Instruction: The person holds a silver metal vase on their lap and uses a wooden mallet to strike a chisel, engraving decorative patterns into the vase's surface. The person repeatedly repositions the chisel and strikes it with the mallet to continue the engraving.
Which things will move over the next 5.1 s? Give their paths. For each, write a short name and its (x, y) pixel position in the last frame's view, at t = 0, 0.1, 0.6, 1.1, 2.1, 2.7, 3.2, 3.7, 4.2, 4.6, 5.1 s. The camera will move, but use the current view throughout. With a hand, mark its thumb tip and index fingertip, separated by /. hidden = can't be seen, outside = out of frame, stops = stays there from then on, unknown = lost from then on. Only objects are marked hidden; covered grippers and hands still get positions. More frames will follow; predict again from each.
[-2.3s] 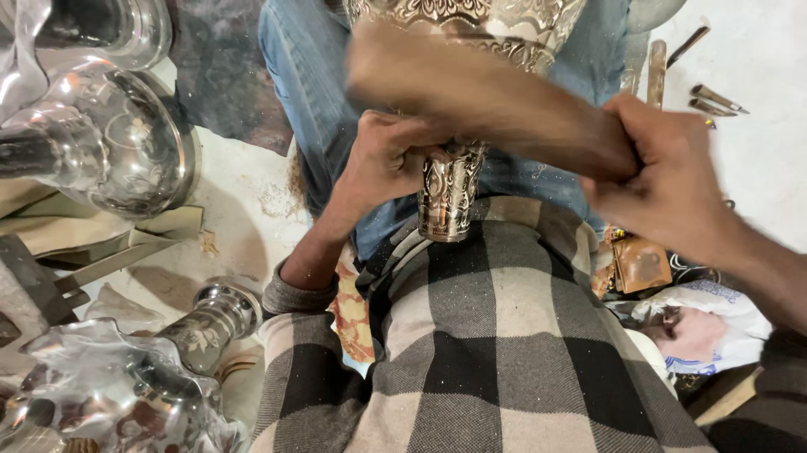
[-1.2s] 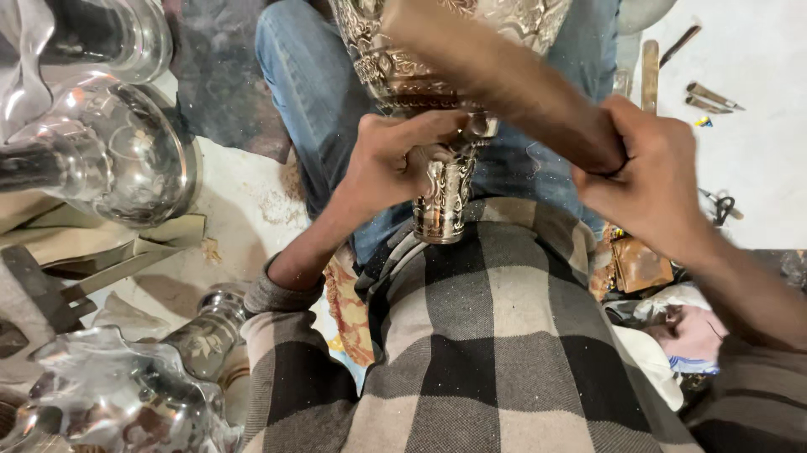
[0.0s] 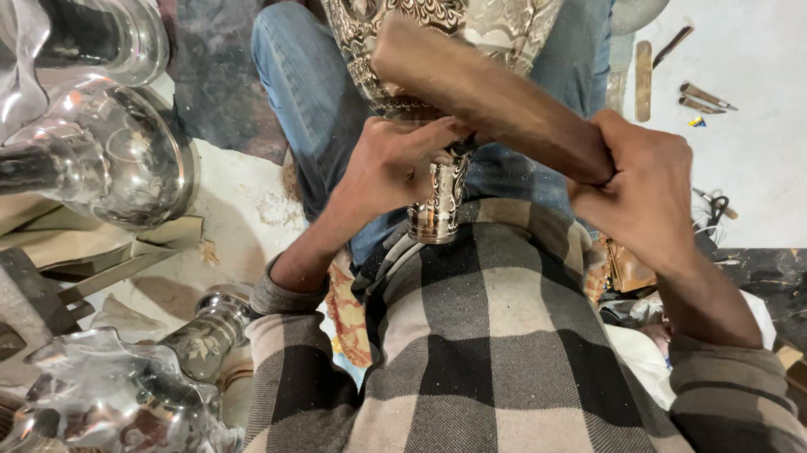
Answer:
wooden mallet stick: (494, 101) (557, 79) (505, 90) (601, 87) (610, 130) (527, 142) (555, 103) (485, 96) (446, 123) (458, 116) (424, 122)
small dark chisel: (464, 143) (473, 139) (468, 140) (467, 147) (474, 148) (448, 132) (425, 117) (453, 145) hidden hidden hidden
engraved silver vase: (439, 44) (437, 40) (433, 39) (434, 37) (439, 30) (436, 28) (443, 21) (457, 34) (456, 41) (457, 35) (449, 34)
left hand: (417, 156)/(472, 116) (418, 158)/(474, 117) (415, 150)/(466, 120) (417, 155)/(468, 121) (419, 147)/(474, 126) (433, 142)/(504, 131) (446, 137)/(443, 120) (438, 168)/(445, 130) (441, 181)/(440, 160) (435, 153)/(429, 133) (432, 161)/(434, 171)
right hand: (573, 177)/(587, 155) (562, 181)/(569, 156) (565, 175)/(584, 157) (552, 175)/(574, 169) (560, 185)/(577, 179) (537, 210)/(552, 203) (525, 197)/(543, 184) (582, 166)/(589, 124) (600, 162)/(608, 116) (593, 132)/(610, 106) (592, 155)/(567, 106)

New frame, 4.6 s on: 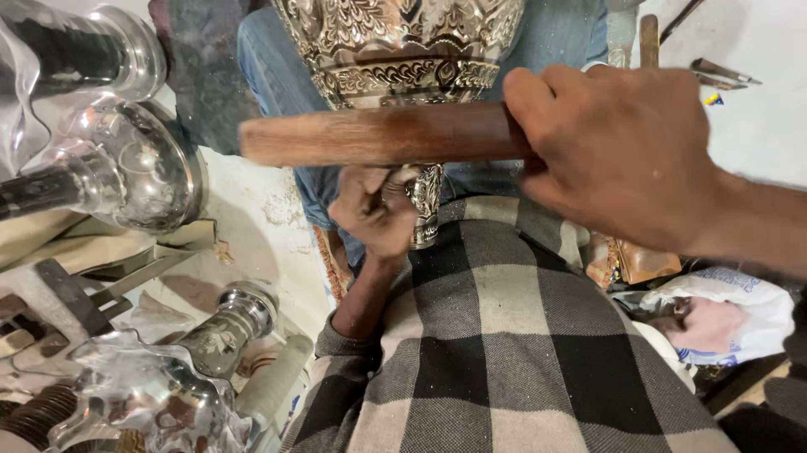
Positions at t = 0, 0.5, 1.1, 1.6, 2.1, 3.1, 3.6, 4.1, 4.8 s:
wooden mallet stick: (397, 135) (359, 146) (322, 177) (380, 162) (320, 172) (550, 49) (433, 39) (368, 114) (375, 127)
small dark chisel: hidden hidden hidden hidden hidden (307, 150) (332, 153) (358, 168) (360, 173)
engraved silver vase: (401, 45) (397, 43) (398, 43) (400, 44) (396, 42) (383, 45) (343, 35) (353, 27) (358, 30)
left hand: (392, 165)/(381, 148) (393, 172)/(393, 182) (394, 192)/(399, 177) (405, 189)/(397, 181) (399, 193)/(399, 174) (340, 165)/(310, 129) (342, 166)/(323, 132) (346, 184)/(340, 163) (348, 187)/(345, 161)
right hand: (538, 144)/(550, 119) (532, 172)/(502, 122) (503, 189)/(513, 155) (508, 160)/(545, 137) (483, 162)/(494, 135) (449, 174)/(459, 131) (445, 158)/(471, 134) (471, 179)/(453, 119) (480, 170)/(474, 120)

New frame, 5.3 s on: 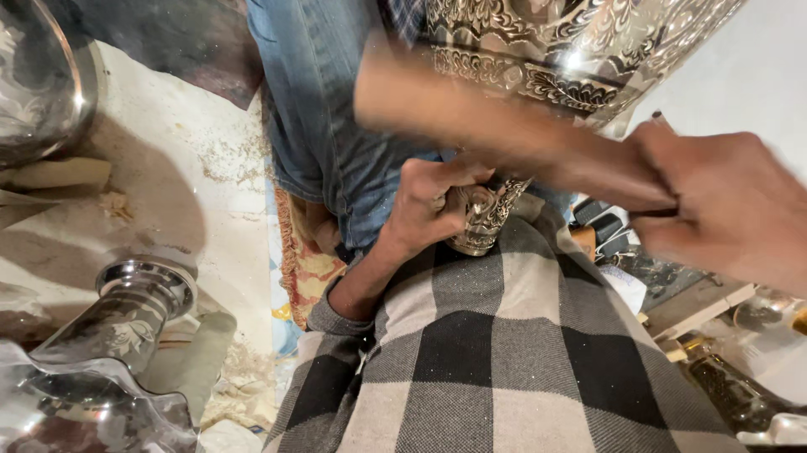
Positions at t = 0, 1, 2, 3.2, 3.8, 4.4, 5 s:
wooden mallet stick: (511, 132) (563, 94) (675, 108) (624, 297) (628, 226) (654, 283) (672, 281)
small dark chisel: (495, 179) (500, 174) (500, 183) (492, 253) (508, 221) stops
engraved silver vase: (552, 44) (565, 51) (535, 55) (517, 75) stops
left hand: (471, 195)/(488, 165) (467, 202)/(488, 163) (478, 201)/(503, 158) (466, 210)/(505, 247) (461, 203)/(505, 205) stops
right hand: (643, 218)/(646, 170) (653, 204)/(644, 160) (587, 217)/(598, 209) (632, 286)/(650, 285) (593, 280)/(618, 276) (625, 272)/(642, 281) (630, 273)/(644, 278)

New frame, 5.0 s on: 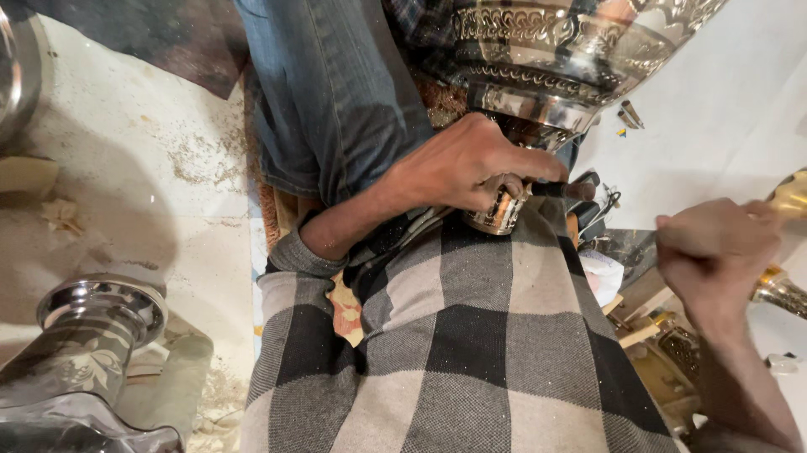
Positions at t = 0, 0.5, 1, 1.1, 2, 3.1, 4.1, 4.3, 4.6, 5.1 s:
wooden mallet stick: (706, 237) (709, 228) (646, 213) (725, 236) (659, 207) (706, 270) (691, 239) (703, 243) (641, 230) (695, 191)
small dark chisel: (557, 190) (555, 192) (544, 192) (549, 196) (561, 209) (565, 209) (564, 209) (565, 209) (565, 211) (374, 77)
engraved silver vase: (567, 31) (571, 28) (566, 32) (568, 30) (566, 52) (565, 51) (569, 47) (569, 46) (571, 47) (591, 34)
left hand: (502, 175)/(559, 171) (495, 176)/(558, 175) (495, 177)/(555, 177) (494, 174)/(552, 180) (508, 195)/(565, 198) (508, 192)/(570, 191) (527, 184)/(576, 194) (523, 183)/(577, 196) (527, 181)/(583, 200) (392, 94)/(386, 62)
right hand: (662, 234)/(678, 236) (649, 231)/(680, 228) (667, 230)/(687, 230) (671, 232)/(691, 224) (597, 248)/(609, 242) (652, 248)/(677, 253) (639, 231)/(649, 235) (650, 229)/(662, 227) (646, 237)/(666, 226) (582, 210)/(602, 196)

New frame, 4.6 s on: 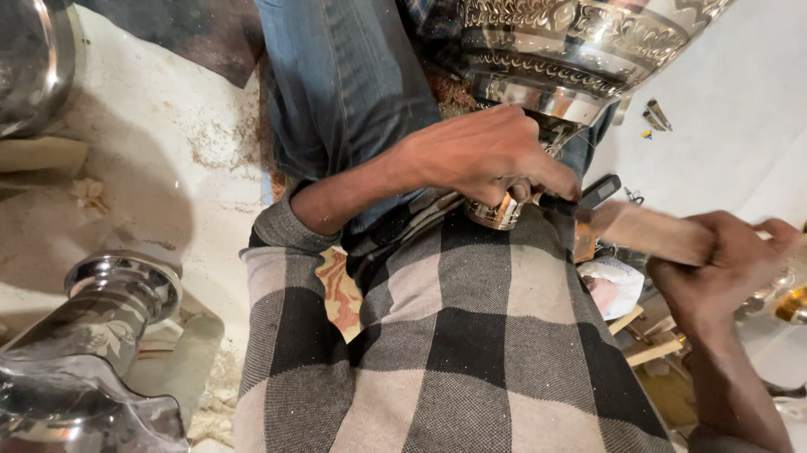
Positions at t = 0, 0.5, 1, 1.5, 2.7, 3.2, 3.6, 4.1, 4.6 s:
wooden mallet stick: (649, 233) (711, 192) (691, 66) (581, 81) (569, 77) (565, 98) (577, 102) (577, 114) (667, 52)
small dark chisel: (561, 206) (364, 59) (492, 101) (527, 125) (540, 126) hidden hidden hidden (556, 139)
engraved silver vase: (574, 31) (593, 14) outside outside outside outside outside outside (575, 1)
left hand: (522, 174)/(580, 195) (383, 78)/(375, 43) (480, 132)/(501, 88) (481, 139)/(529, 113) (480, 145)/(520, 120) (483, 144)/(528, 121) (483, 155)/(522, 126) (488, 151)/(522, 130) (496, 153)/(540, 130)
right hand: (654, 241)/(677, 230) (586, 210)/(609, 195) (602, 172)/(621, 165) (681, 201)/(682, 143) (683, 174)/(690, 109) (695, 176)/(694, 125) (707, 183)/(701, 120) (705, 180)/(705, 129) (676, 167)/(705, 131)

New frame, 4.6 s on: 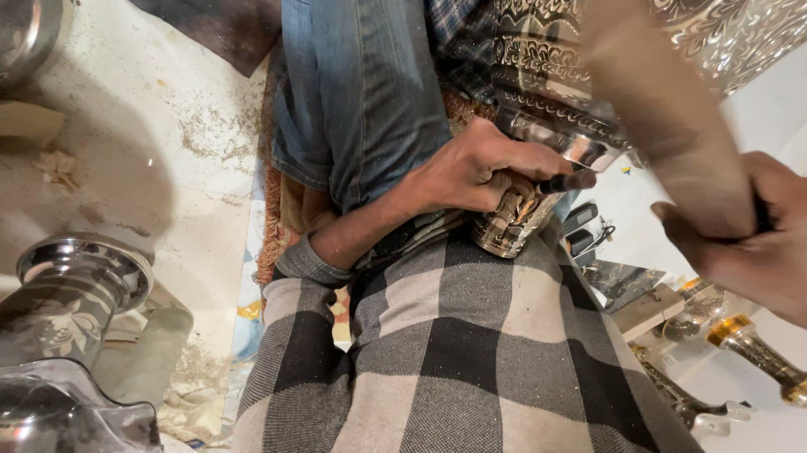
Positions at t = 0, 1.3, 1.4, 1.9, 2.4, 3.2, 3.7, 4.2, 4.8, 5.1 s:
wooden mallet stick: (668, 120) (562, 69) (571, 108) (538, 90) (616, 29) (547, 100) (537, 78) (537, 38) (527, 70) (560, 94)
small dark chisel: (560, 184) (516, 144) (516, 152) (510, 145) (517, 142) (519, 147) (519, 142) (520, 138) (517, 142) (520, 147)
engraved silver vase: (593, 57) (623, 26) (618, 35) (620, 27) (589, 75) (620, 22) (619, 14) (627, 15) (617, 15) (615, 27)
left hand: (499, 186)/(547, 173) (509, 165)/(524, 136) (509, 161)/(524, 134) (506, 167)/(520, 136) (508, 160)/(526, 127) (516, 153)/(527, 147) (511, 159)/(530, 129) (510, 160)/(522, 126) (518, 162)/(527, 128) (508, 167)/(527, 133)
right hand: (663, 224)/(691, 195) (706, 169)/(684, 112) (721, 158)/(696, 110) (698, 156)/(687, 103) (671, 136)/(663, 66) (709, 155)/(688, 111) (692, 158)/(690, 100) (677, 147)/(691, 88) (690, 160)/(678, 107) (690, 155)/(681, 98)

